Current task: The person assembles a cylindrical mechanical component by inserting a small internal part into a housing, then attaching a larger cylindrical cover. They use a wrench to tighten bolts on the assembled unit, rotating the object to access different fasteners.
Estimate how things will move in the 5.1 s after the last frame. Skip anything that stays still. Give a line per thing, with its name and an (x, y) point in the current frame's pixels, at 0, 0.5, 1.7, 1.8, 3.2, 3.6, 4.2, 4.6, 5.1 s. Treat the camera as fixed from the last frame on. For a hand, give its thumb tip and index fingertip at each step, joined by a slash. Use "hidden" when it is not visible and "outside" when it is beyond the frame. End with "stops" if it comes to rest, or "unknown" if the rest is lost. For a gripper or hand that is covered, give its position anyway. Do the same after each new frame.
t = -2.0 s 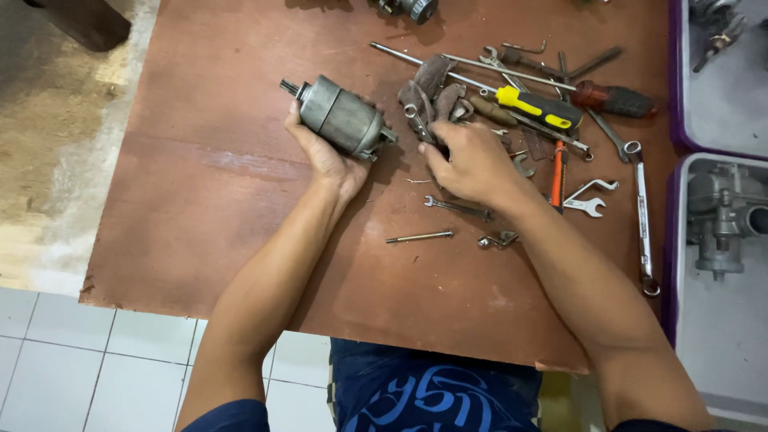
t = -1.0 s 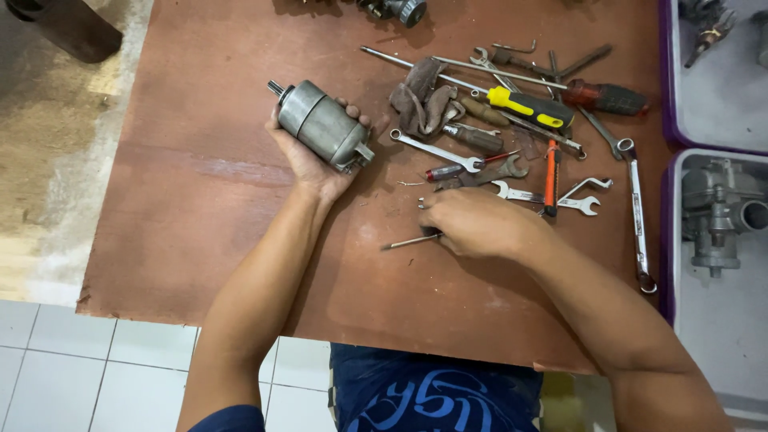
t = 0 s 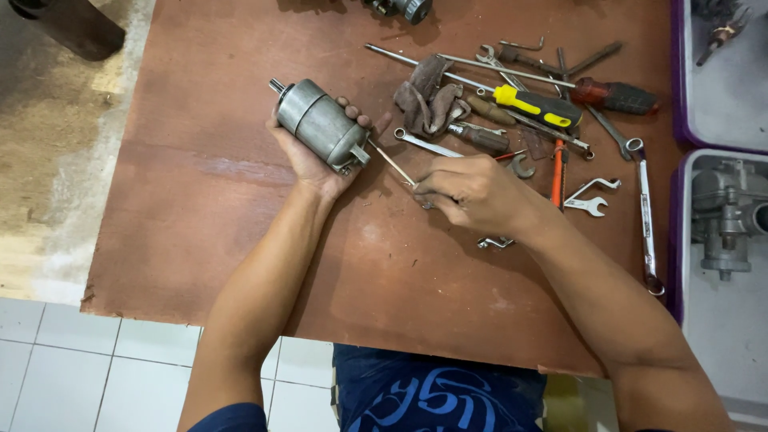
long thin bolt: (392, 163) (387, 153) (373, 135) (375, 137) hidden hidden hidden hidden hidden
right hand: (425, 194)/(425, 197) (405, 173)/(407, 173) (383, 138)/(382, 153) (379, 153)/(383, 153) (380, 148)/(383, 141) (394, 142)/(384, 144) (381, 153)/(383, 147) (385, 143)/(382, 157) (439, 157)/(449, 148)

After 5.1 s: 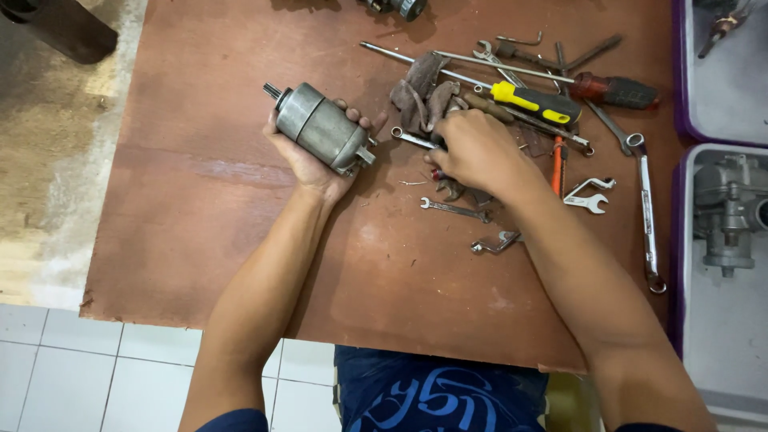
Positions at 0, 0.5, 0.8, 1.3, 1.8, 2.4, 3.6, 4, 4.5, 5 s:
cylindrical metal starter motor: (320, 127) (326, 121) (326, 117) (327, 115) (328, 114) (333, 112) stops
silver combination wrench: (432, 146) (416, 120) (386, 182) (362, 208) (361, 206) (364, 202) (413, 118) (399, 176) (363, 204) (410, 122)
left hand: (260, 115)/(339, 98) (267, 105)/(337, 97) (266, 108)/(338, 96) (269, 107)/(331, 95) (272, 106)/(321, 95) (277, 102)/(326, 93) (285, 96)/(335, 92) (281, 98)/(327, 92) (278, 104)/(329, 94) (280, 101)/(335, 93)
right hand: (437, 156)/(447, 146) (417, 141)/(414, 128) (381, 171)/(380, 173) (364, 225)/(355, 210) (360, 213)/(351, 204) (357, 210)/(347, 200) (407, 118)/(402, 108) (385, 174)/(385, 168) (357, 209)/(341, 204) (380, 119)/(389, 113)

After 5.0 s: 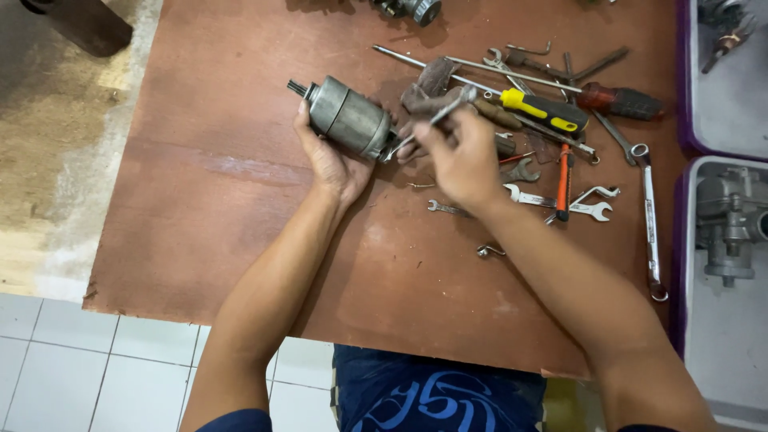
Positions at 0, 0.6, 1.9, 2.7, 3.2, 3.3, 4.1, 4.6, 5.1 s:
silver combination wrench: (430, 124) (378, 201) (430, 118) (442, 114) (392, 189) (377, 202) (404, 174) (424, 114) (388, 189)
right hand: (396, 121)/(404, 116) (378, 217)/(359, 193) (422, 108)/(418, 104) (420, 113)/(422, 106) (384, 205)/(377, 177) (376, 213)/(360, 193) (394, 182)/(390, 160) (416, 106)/(415, 98) (385, 205)/(378, 178)

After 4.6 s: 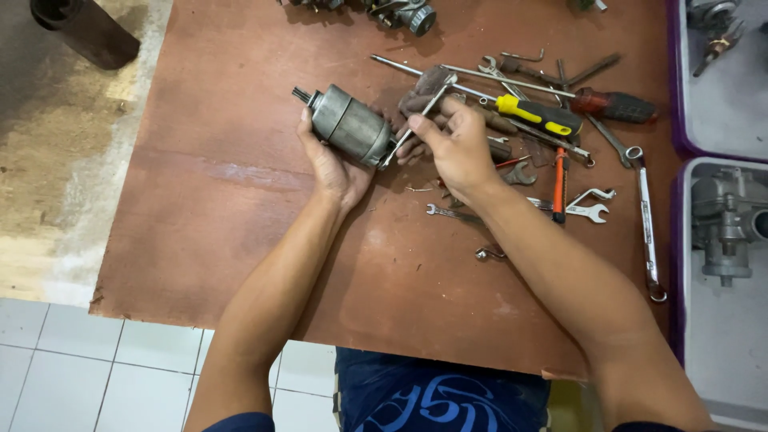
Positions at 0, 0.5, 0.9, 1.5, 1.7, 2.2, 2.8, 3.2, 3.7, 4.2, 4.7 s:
cylindrical metal starter motor: (350, 125) (349, 124) (349, 124) (349, 125) (351, 124) (364, 96) (391, 67) stops
silver combination wrench: (419, 121) (385, 195) (378, 205) (430, 124) (459, 106) (517, 73) (449, 113) (454, 102) (448, 114) (472, 71) (433, 128)
left hand: (299, 110)/(349, 105) (294, 112)/(345, 108) (294, 111)/(344, 107) (295, 106)/(347, 104) (298, 104)/(349, 102) (315, 77)/(363, 78) (341, 47)/(389, 47) (344, 51)/(396, 45) stops
right hand: (411, 114)/(410, 106) (382, 210)/(375, 184) (378, 208)/(363, 197) (411, 127)/(410, 117) (452, 104)/(446, 94) (525, 68)/(515, 56) (438, 112)/(434, 104) (435, 104)/(437, 90) (429, 110)/(433, 106) (460, 64)/(463, 64) (428, 139)/(427, 118)

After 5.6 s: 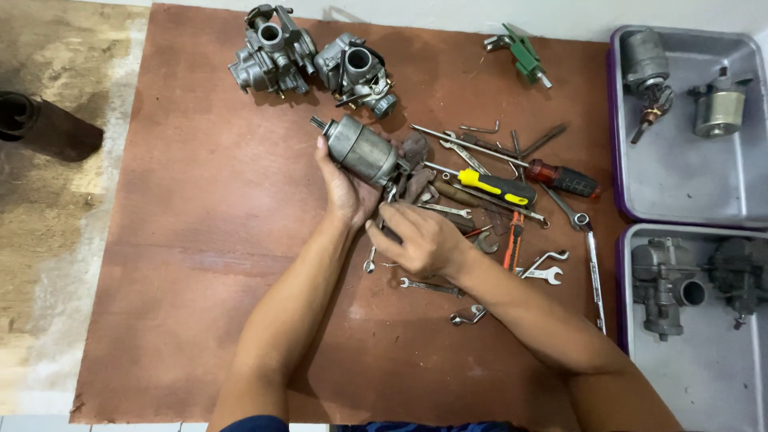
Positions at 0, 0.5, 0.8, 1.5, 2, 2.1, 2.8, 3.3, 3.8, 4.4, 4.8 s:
silver combination wrench: (380, 228) (374, 225) (426, 149) (383, 230) (389, 213) (417, 165) (379, 226) (419, 155) (414, 194) (369, 227) (365, 230)
right hand: (386, 290)/(362, 222) (373, 233)/(359, 219) (407, 157)/(412, 145) (387, 240)/(370, 227) (395, 217)/(381, 199) (399, 170)/(402, 153) (382, 238)/(367, 225) (401, 159)/(406, 144) (401, 193)/(405, 188) (375, 242)/(355, 224) (364, 241)/(356, 229)

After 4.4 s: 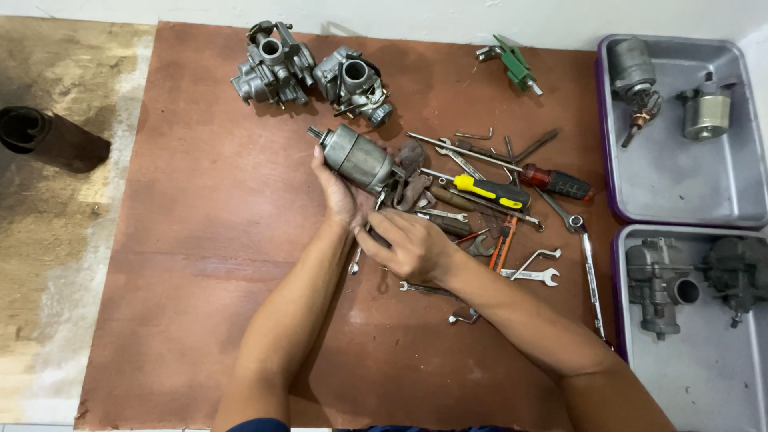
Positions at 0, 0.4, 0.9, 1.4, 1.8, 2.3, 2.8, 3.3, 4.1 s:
silver combination wrench: (367, 232) (364, 235) (367, 231) (422, 147) (386, 225) (411, 183) (411, 194) (373, 228) (421, 181)
right hand: (374, 247)/(353, 229) (363, 245)/(355, 234) (368, 238)/(354, 227) (410, 153)/(411, 145) (385, 236)/(377, 220) (389, 185)/(392, 176) (396, 194)/(403, 186) (381, 242)/(362, 227) (405, 182)/(409, 177)

